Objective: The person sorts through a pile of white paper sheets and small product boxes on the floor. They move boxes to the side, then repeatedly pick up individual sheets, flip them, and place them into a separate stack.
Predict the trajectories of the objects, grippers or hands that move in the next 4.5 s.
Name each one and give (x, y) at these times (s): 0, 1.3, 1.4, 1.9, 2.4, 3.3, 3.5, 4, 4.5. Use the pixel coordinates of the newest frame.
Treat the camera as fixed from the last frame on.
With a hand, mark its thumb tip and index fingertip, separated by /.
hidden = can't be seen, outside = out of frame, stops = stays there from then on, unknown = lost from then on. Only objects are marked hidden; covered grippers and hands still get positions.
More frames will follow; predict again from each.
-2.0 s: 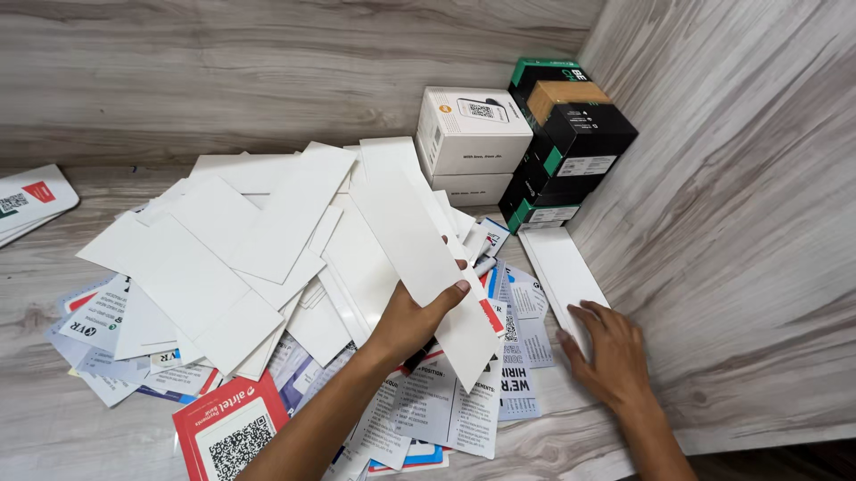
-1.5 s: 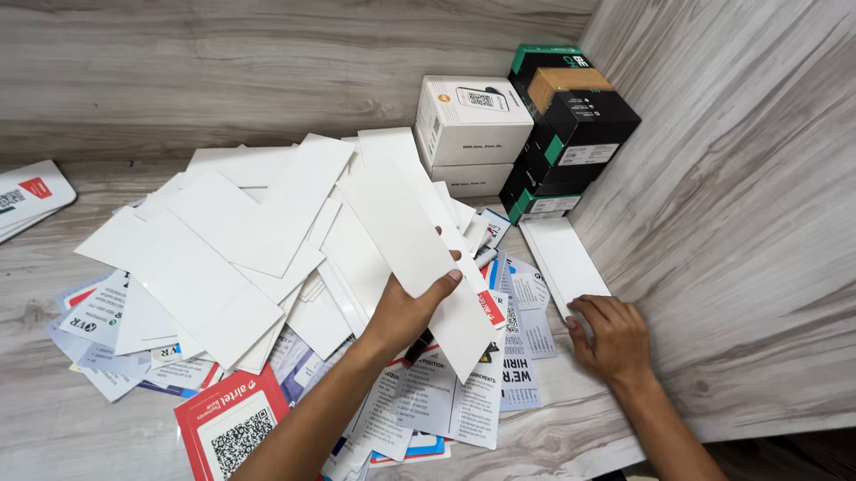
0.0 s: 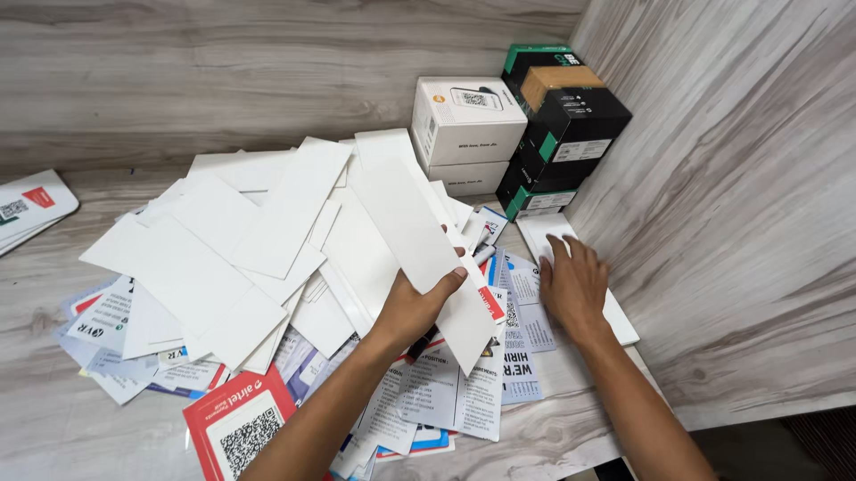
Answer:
long white paper sheet: (420, 253) (570, 273) (571, 271) (574, 283) stops
bunch of white paper sheets: (292, 208) (292, 208) (292, 208) (292, 208) (288, 218) (294, 228) (300, 217) (304, 245) (303, 267)
left hand: (459, 275)/(449, 245) (458, 276)/(453, 252) (422, 261)/(405, 228) (253, 264)/(171, 256) (288, 277)/(250, 247) (334, 267)/(267, 250) (334, 249)/(254, 216) (322, 244)/(263, 212) (326, 232)/(305, 226)
right hand: (541, 258)/(548, 237) (568, 303)/(573, 278) (567, 299)/(574, 274) (469, 260)/(479, 233) (354, 295)/(399, 237) (353, 281)/(377, 237) (356, 284)/(375, 238) (321, 303)/(333, 244) (351, 277)/(340, 210)

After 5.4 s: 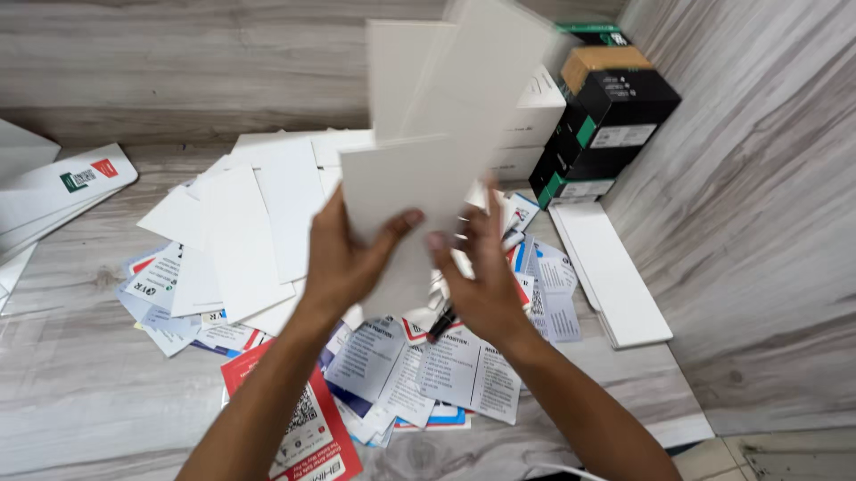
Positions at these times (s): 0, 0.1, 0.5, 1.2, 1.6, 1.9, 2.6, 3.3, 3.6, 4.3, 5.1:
bunch of white paper sheets: (425, 180) (479, 194) (511, 296) (476, 284) (496, 282) (514, 286) (483, 255) (445, 231) (470, 258) (614, 272) (608, 270)
left hand: (417, 219)/(390, 189) (447, 255)/(426, 221) (502, 327)/(464, 279) (481, 317)/(494, 300) (509, 314)/(516, 295) (512, 312)/(516, 287) (502, 272)/(496, 261) (462, 250)/(464, 237) (493, 265)/(483, 251) (523, 333)/(525, 321) (280, 231)/(183, 230)
right hand: (430, 243)/(453, 196) (470, 264)/(485, 216) (516, 344)/(538, 275) (477, 349)/(526, 285) (492, 361)/(522, 284) (515, 355)/(544, 278) (566, 311)/(601, 252) (598, 295)/(611, 271) (514, 323)/(541, 264) (597, 314)/(611, 284) (563, 278)/(574, 255)

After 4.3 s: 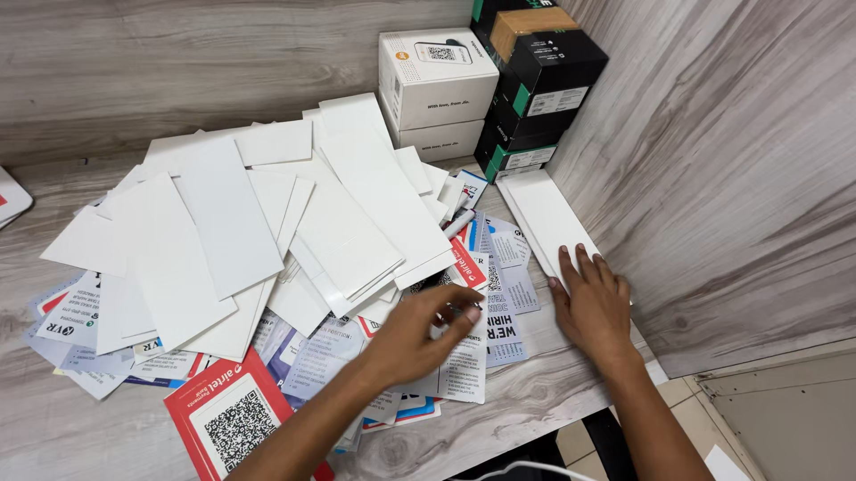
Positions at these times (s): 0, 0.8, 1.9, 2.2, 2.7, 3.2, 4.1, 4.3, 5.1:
bunch of white paper sheets: (229, 216) (229, 216) (224, 230) (232, 232) (243, 236) (242, 226) (477, 227) (483, 273) (409, 267)
left hand: (479, 312)/(482, 299) (216, 240)/(103, 252) (280, 259)/(175, 228) (273, 288)/(179, 228) (290, 290)/(207, 213) (285, 246)/(215, 207) (482, 352)/(442, 229) (482, 383)/(461, 263) (449, 341)/(447, 318)
right hand: (553, 280)/(563, 249) (516, 250)/(524, 226) (441, 272)/(440, 250) (442, 273)/(442, 251) (441, 272)/(441, 249) (444, 272)/(446, 247) (460, 376)/(474, 283) (466, 392)/(466, 309) (442, 360)/(462, 283)

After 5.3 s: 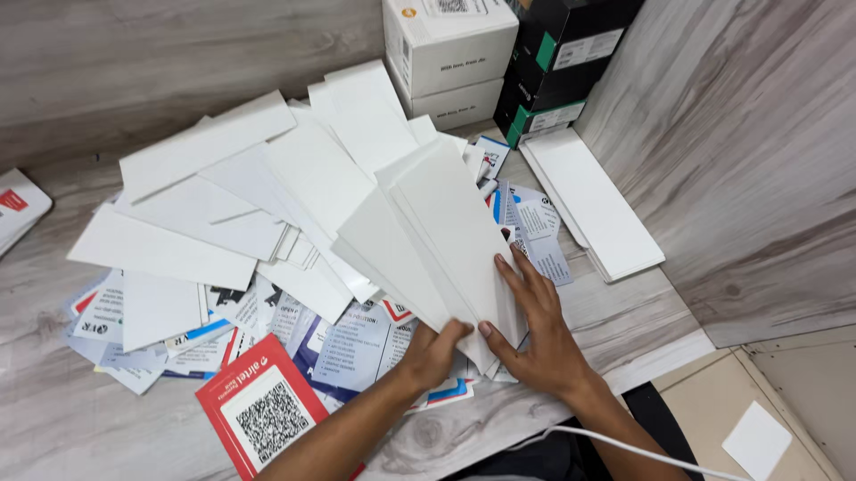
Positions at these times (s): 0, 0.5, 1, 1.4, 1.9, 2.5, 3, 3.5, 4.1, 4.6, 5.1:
bunch of white paper sheets: (435, 254) (434, 265) (439, 266) (436, 261) (404, 252) (417, 260) (417, 262) (410, 275) (414, 275) stops
left hand: (463, 323)/(476, 311) (465, 323)/(475, 317) (463, 320)/(469, 315) (462, 319)/(471, 314) (457, 302)/(460, 292) (451, 305)/(450, 282) (440, 303)/(444, 283) (439, 302)/(447, 284) (442, 298)/(449, 285) (442, 299)/(446, 275) (443, 297)/(455, 288)
right hand: (482, 327)/(501, 259) (489, 337)/(500, 265) (597, 241)/(623, 201) (586, 237)/(598, 211) (487, 317)/(487, 257) (453, 338)/(454, 275) (457, 347)/(462, 271) (527, 293)/(554, 231) (579, 238)/(597, 210) (573, 231)/(593, 197) (589, 220)/(594, 212)

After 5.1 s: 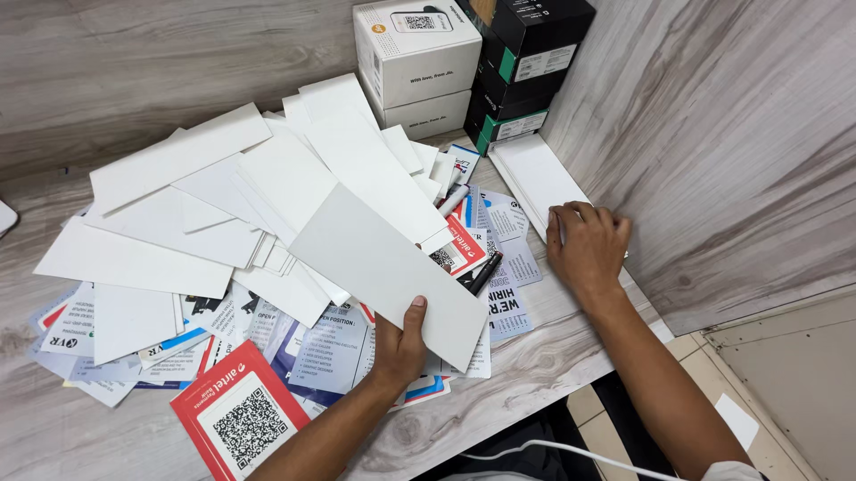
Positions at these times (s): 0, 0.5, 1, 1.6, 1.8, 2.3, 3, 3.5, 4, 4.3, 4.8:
bunch of white paper sheets: (389, 277) (396, 276) (547, 194) (553, 207) stops
bunch of white paper sheets: hidden hidden (318, 211) (318, 211) (318, 211) (308, 220) (318, 166) (286, 195) (285, 196) (291, 207) (236, 190)
black marker pen: (484, 274) (481, 279) (476, 285) (453, 299) stops
left hand: (418, 299)/(429, 291) (448, 313)/(454, 287) (483, 344)/(483, 328) (321, 247)/(286, 231) (309, 248)/(266, 257) (319, 247)/(282, 230) (346, 236)/(338, 203) (341, 246)/(346, 229) (319, 260)/(322, 237) (304, 263)/(313, 253) (291, 259)/(302, 211)
right hand: (552, 220)/(557, 213) (461, 361)/(448, 289) (544, 242)/(556, 210) (491, 233)/(496, 197) (432, 218)/(441, 187) (382, 223)/(406, 188) (353, 248)/(369, 180) (330, 305)/(357, 201) (326, 311)/(344, 205) (338, 294)/(351, 198) (435, 290)/(448, 217)

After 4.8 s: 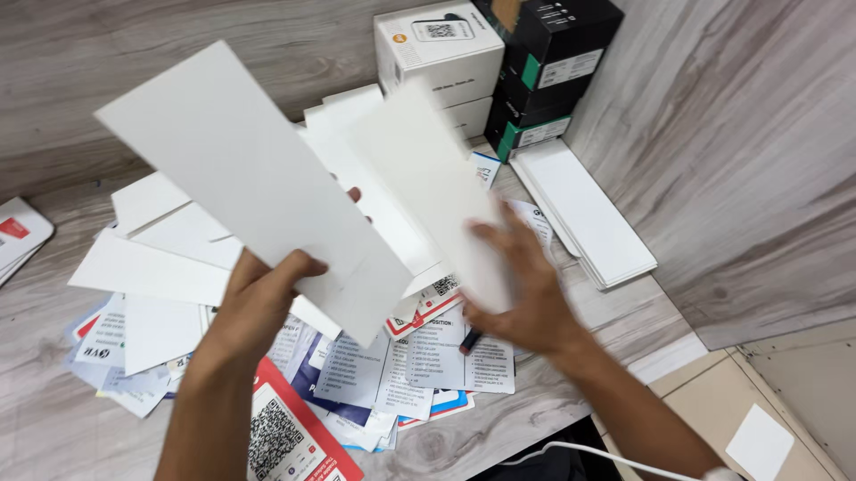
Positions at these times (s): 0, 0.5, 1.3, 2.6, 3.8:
bunch of white paper sheets: (261, 194) (263, 186) (379, 228) (584, 212) (584, 212)
left hand: (314, 263)/(325, 214) (314, 260)/(328, 202) (421, 264)/(413, 240) (369, 246)/(344, 242) (399, 250)/(396, 227)
right hand: (459, 297)/(475, 222) (568, 246)/(582, 213) (447, 330)/(454, 244) (513, 223)/(519, 192) (394, 316)/(411, 217)

